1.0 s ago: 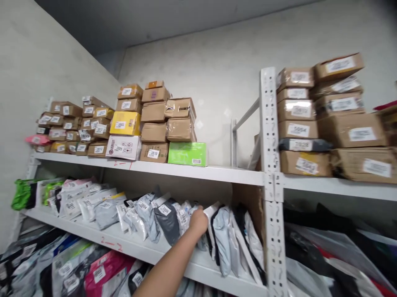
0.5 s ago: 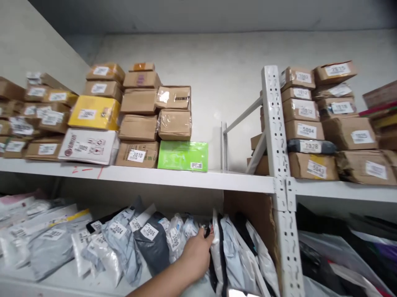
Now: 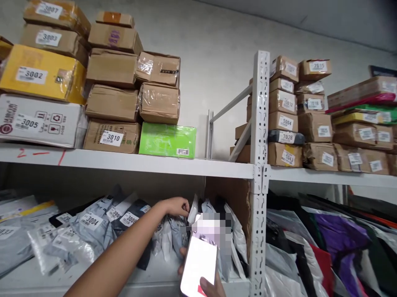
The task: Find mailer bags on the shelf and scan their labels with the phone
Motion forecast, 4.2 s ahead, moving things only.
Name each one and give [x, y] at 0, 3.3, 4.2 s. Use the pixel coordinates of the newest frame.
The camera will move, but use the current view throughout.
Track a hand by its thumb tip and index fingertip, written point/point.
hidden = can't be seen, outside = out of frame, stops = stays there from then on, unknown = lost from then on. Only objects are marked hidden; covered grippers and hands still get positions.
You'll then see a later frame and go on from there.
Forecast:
smartphone: [200, 262] hidden [188, 241]
light grey mailer bag with white label: [179, 233] [179, 233] [168, 233]
left hand: [185, 213]/[188, 211] [40, 215]/[32, 230] [176, 225]/[170, 217]

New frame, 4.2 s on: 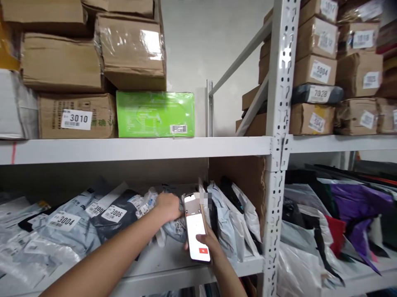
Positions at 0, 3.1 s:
light grey mailer bag with white label: [174, 221] [160, 219]

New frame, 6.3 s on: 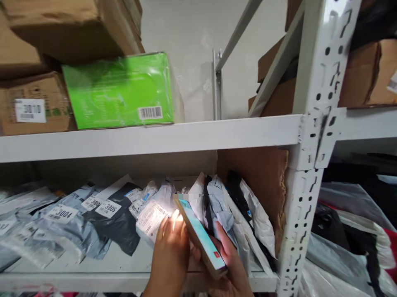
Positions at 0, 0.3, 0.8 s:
smartphone: [200, 235] [203, 226] [204, 226]
light grey mailer bag with white label: [155, 216] [157, 209] [162, 202]
right hand: [209, 218]/[187, 227] [214, 216]/[191, 216] [218, 218]/[191, 220]

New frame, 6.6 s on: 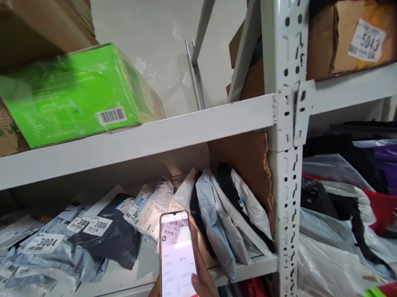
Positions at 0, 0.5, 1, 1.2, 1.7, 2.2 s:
smartphone: [177, 256] [173, 272] [168, 294] [161, 287] stops
light grey mailer bag with white label: [156, 210] [148, 216] [150, 217] [147, 212] stops

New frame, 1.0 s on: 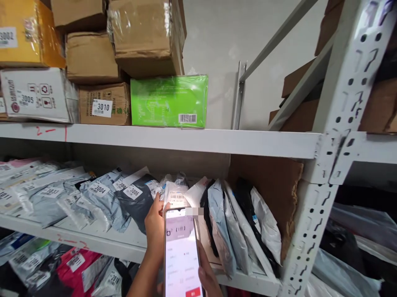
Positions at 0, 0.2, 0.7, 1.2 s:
smartphone: [182, 257] [178, 250] stops
right hand: [200, 260]/[186, 235] [194, 245]/[185, 227] stops

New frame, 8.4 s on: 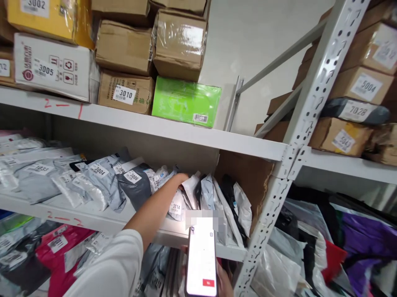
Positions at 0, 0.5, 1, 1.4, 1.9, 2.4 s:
smartphone: hidden [201, 234] [181, 225] [184, 234] [189, 241] [194, 248]
light grey mailer bag with white label: hidden hidden [167, 204] [166, 201] [168, 193] [169, 198]
white mailer bag: [191, 191] [190, 188] [189, 182] stops

